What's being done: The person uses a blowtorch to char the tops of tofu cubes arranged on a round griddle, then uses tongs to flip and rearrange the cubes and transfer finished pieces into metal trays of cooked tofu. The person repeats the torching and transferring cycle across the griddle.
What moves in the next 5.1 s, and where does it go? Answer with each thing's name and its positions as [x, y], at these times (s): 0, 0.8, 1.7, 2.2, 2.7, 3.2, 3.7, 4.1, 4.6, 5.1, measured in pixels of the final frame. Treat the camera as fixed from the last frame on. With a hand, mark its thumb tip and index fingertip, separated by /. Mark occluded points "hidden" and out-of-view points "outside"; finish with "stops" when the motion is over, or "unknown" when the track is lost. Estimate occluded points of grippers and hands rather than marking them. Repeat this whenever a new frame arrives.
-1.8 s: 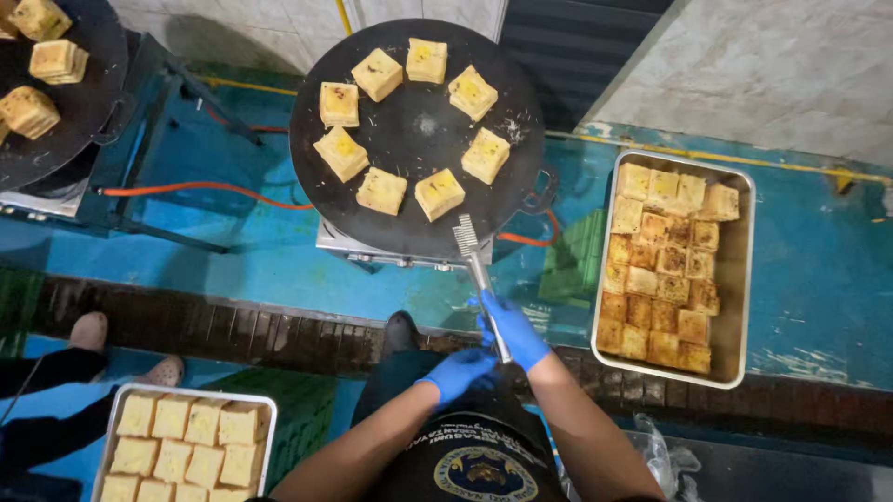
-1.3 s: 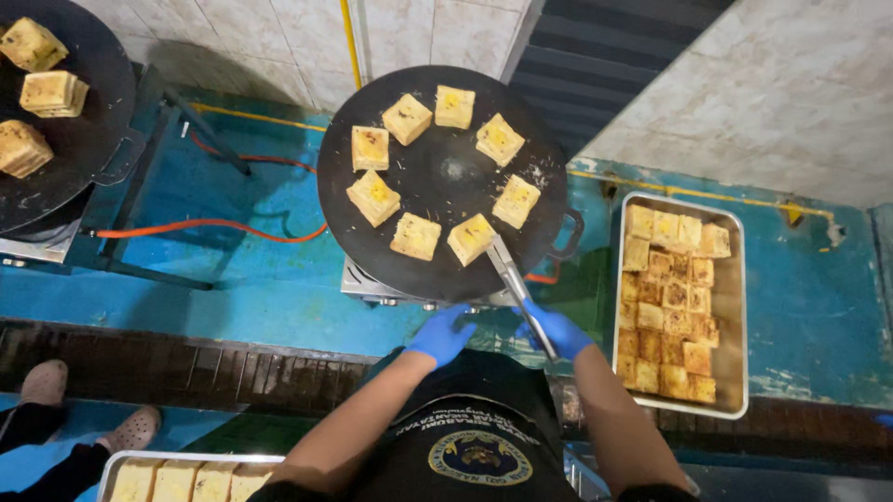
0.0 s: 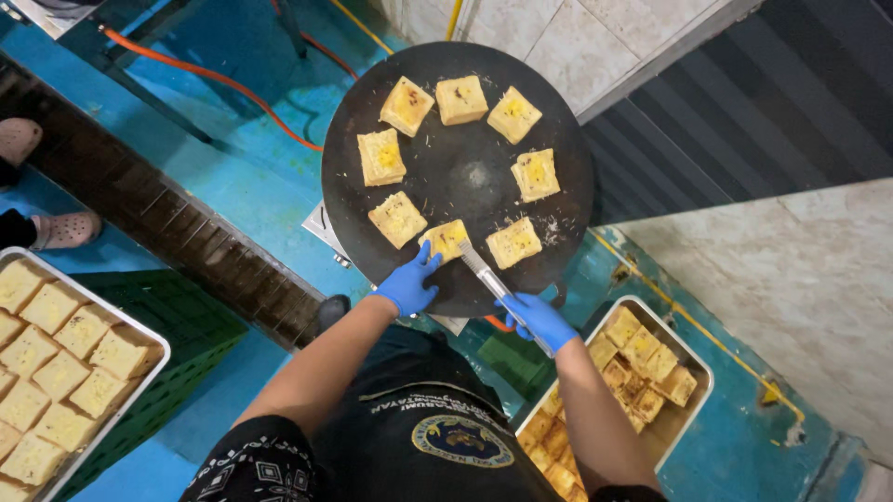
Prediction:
metal tongs: [500, 291] [445, 303] [477, 289] [571, 313] [565, 290] [560, 282] [552, 313] [603, 287] [599, 225] [610, 180]
yellow tofu cube: [513, 243] [513, 243] [513, 243] [522, 238] [528, 235] [532, 239] [531, 237] [530, 230] stops
yellow tofu cube: [536, 174] [536, 174] [536, 174] [536, 174] [536, 174] [536, 174] [536, 174] [536, 174] [536, 159] [566, 132]
left hand: [433, 291]/[439, 256] [412, 268]/[410, 259] [436, 246]/[427, 223] [514, 269]/[523, 228] [518, 260]/[526, 222] [508, 246]/[500, 224] [522, 248]/[500, 231] [525, 262]/[510, 243] [515, 311]/[507, 287] [526, 310]/[520, 283]
right hand: [505, 295]/[496, 305] [469, 361]/[481, 319] [478, 330]/[497, 301] [575, 328]/[565, 326] [572, 310]/[559, 304] [596, 333]/[587, 286] [552, 340]/[546, 324] [608, 313]/[597, 306] [604, 240]/[592, 238] [612, 215]/[622, 195]

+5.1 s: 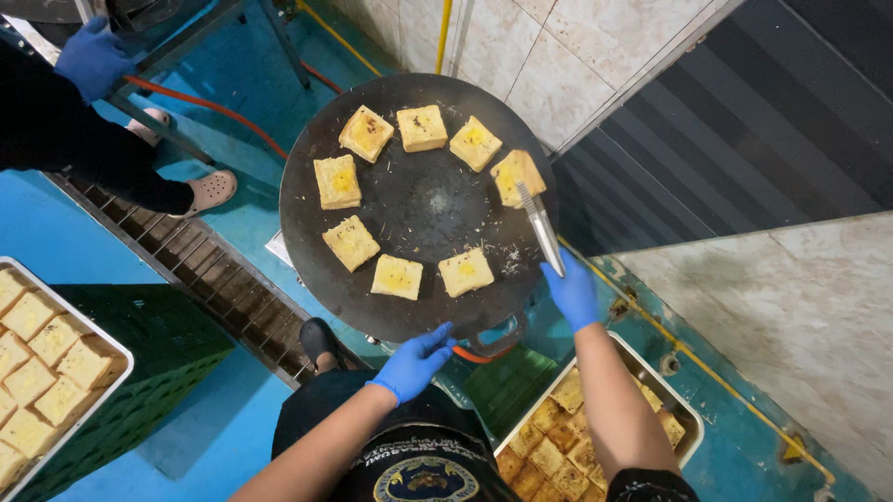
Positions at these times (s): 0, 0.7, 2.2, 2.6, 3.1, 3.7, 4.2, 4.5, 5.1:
metal tongs: [540, 229] [526, 268] [482, 177] [442, 189] [440, 181] [449, 163] [418, 176] [431, 210] [406, 191]
yellow tofu cube: [516, 179] [496, 206] [488, 186] stops
yellow tofu cube: [474, 144] [474, 144] [501, 127] [470, 133] stops
left hand: [447, 352]/[449, 324] [454, 367]/[460, 346] [318, 271]/[337, 268] [317, 268]/[337, 264] [325, 269]/[342, 265] [356, 284]/[372, 277] [346, 283]/[363, 279] [331, 276]/[348, 273] [333, 270]/[348, 267]
right hand: [542, 262]/[552, 243] [526, 293]/[521, 287] [457, 211]/[487, 199] [430, 233]/[465, 212] [438, 201]/[438, 202] [448, 190]/[457, 178] [448, 226]/[447, 180] [422, 231]/[432, 224] [414, 213]/[412, 218]

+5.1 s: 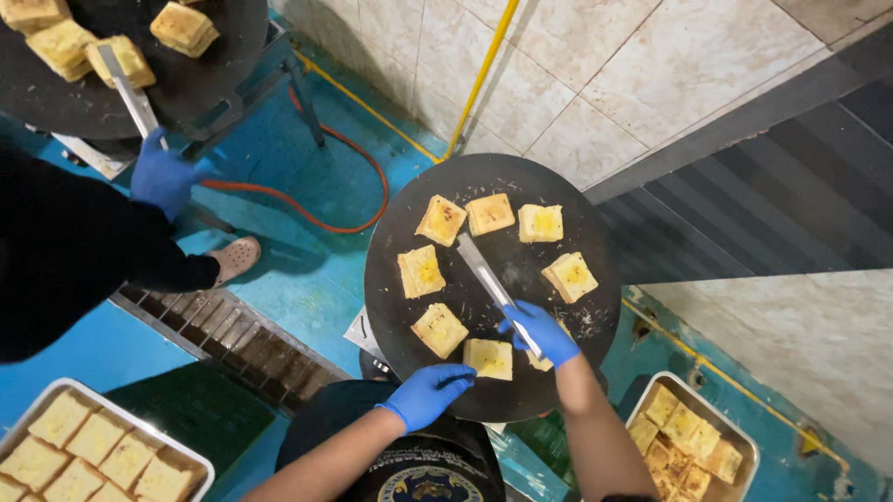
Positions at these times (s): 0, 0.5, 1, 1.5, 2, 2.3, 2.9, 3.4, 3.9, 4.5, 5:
metal tongs: [493, 286] [484, 258] [486, 239] [501, 282] [508, 289] [500, 281] [495, 268] [462, 262] [466, 291] [486, 407] [464, 418]
yellow tofu cube: [441, 220] [433, 215] [438, 215] [435, 238] stops
yellow tofu cube: [420, 271] [420, 271] [420, 271] [420, 271] [420, 271] [420, 271] [423, 270] [411, 264] [405, 283] [399, 296] [399, 296]
left hand: [466, 385]/[472, 376] [456, 380]/[461, 368] [467, 383]/[472, 372] [468, 387]/[473, 375] [448, 366]/[452, 356] [406, 289]/[397, 272] [410, 263]/[400, 248] [388, 247]/[381, 241] [394, 296]/[386, 280] [397, 324]/[394, 318] [422, 336]/[418, 320]
right hand: [508, 308]/[499, 308] [497, 271]/[486, 274] [534, 269]/[516, 239] [524, 322]/[531, 283] [523, 309]/[518, 308] [520, 289]/[516, 292] [521, 274]/[511, 276] [498, 277]/[483, 260] [527, 292]/[492, 272] [514, 443]/[514, 462] [472, 442]/[464, 451]

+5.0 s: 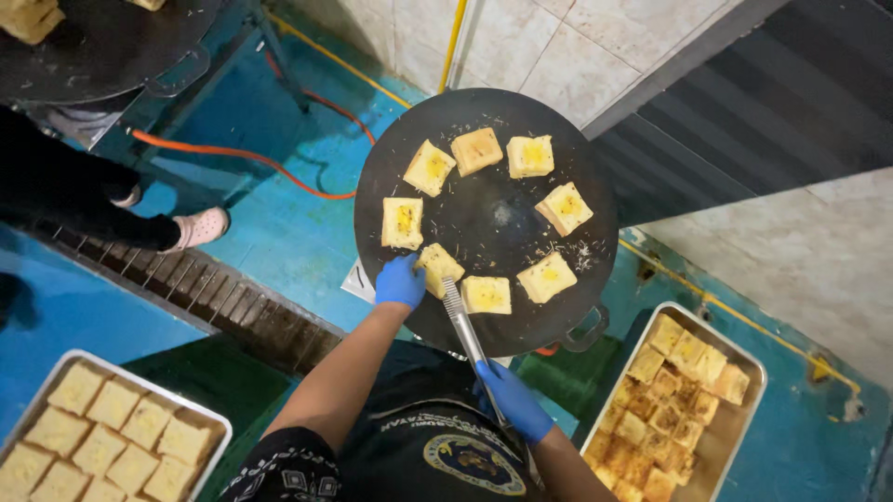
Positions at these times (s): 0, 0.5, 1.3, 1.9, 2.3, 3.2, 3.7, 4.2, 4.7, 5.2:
metal tongs: [467, 337] [463, 364] [441, 356] [439, 364] [540, 486] [551, 476] [557, 471] stops
blowtorch with red head and blue canister: hidden hidden hidden hidden outside outside outside outside outside [549, 491]
yellow tofu cube: [438, 269] [444, 288] [425, 286] [397, 283] stops
left hand: [422, 269]/[416, 255] [426, 286]/[426, 273] [404, 292]/[404, 272] [415, 310]/[419, 276] [469, 308]/[472, 276] outside/[502, 500] outside outside outside outside/[563, 442]
right hand: [479, 362]/[472, 373] [452, 402]/[452, 395] [430, 372]/[421, 375] [436, 425]/[454, 408] outside outside outside outside outside outside/[536, 486]

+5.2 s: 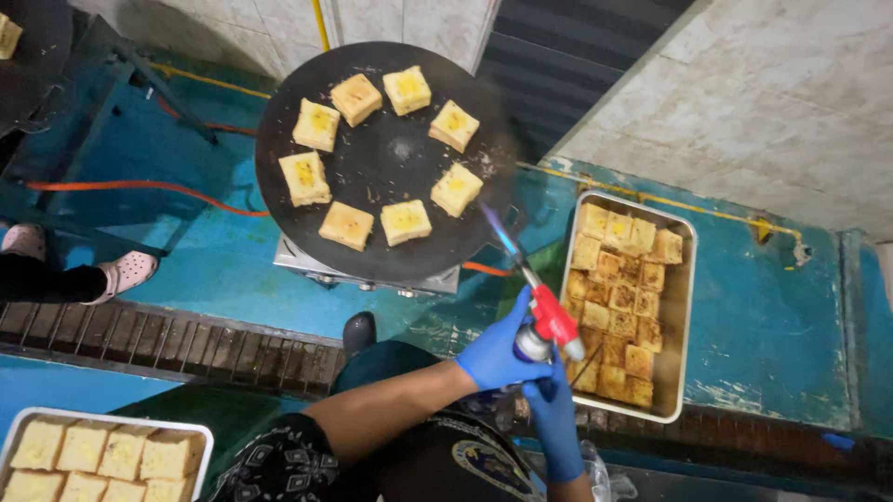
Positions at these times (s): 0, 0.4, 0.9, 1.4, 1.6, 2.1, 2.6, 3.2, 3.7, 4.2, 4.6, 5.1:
blowtorch with red head and blue canister: [534, 346] [470, 301] [423, 295] [417, 293] [402, 300] [410, 309] [419, 311] [414, 313] [399, 325] [418, 331] [415, 337] [408, 345]
left hand: [548, 371]/[524, 283] [441, 285]/[434, 245] [277, 287]/[273, 290] [282, 291]/[278, 295] [286, 288]/[282, 290] [278, 295]/[272, 299] [281, 295]/[277, 300] stops
right hand: [521, 380]/[528, 359] [450, 323]/[473, 296] [397, 312]/[427, 286] [389, 309]/[419, 281] [374, 317]/[413, 286] [380, 324]/[419, 296] [386, 325]/[429, 297] [383, 328]/[427, 300] [368, 342]/[415, 308] [388, 347]/[433, 319] [389, 355]/[429, 327] [386, 363]/[426, 331]

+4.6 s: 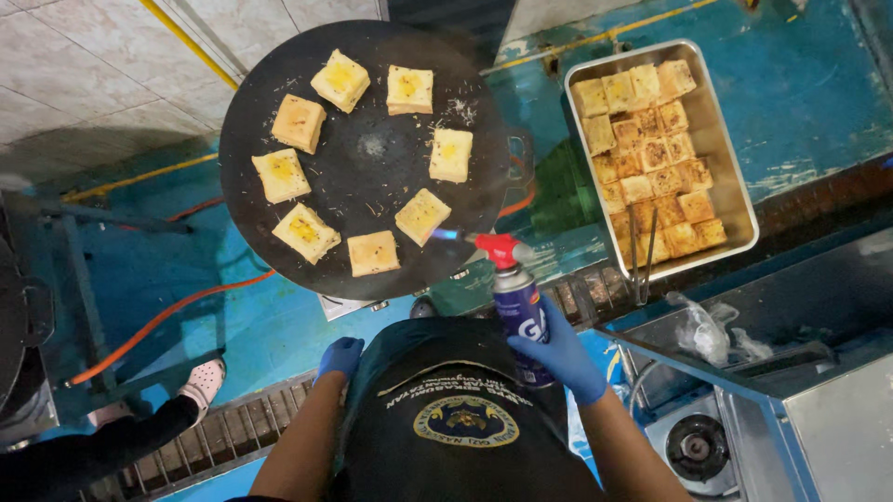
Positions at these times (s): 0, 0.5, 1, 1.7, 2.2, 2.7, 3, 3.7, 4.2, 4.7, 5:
blowtorch with red head and blue canister: [519, 310] [518, 320] [531, 294] [547, 198] [571, 186] [585, 155] [593, 170] [607, 174] [609, 172] [608, 162] [609, 181]
left hand: [367, 335]/[360, 336] [369, 333]/[362, 333] [376, 325]/[370, 325] [386, 335]/[380, 340] [411, 337]/[409, 337] [431, 350]/[426, 351] [434, 339]/[425, 343] [439, 329]/[422, 334] stops
right hand: [513, 342]/[526, 294] [513, 349]/[525, 299] [523, 323]/[540, 278] [543, 224]/[544, 182] [575, 213]/[562, 173] [591, 185]/[577, 147] [604, 199]/[585, 158] [616, 201]/[597, 158] [615, 200]/[599, 156] [612, 188]/[598, 152] [616, 205]/[600, 166]

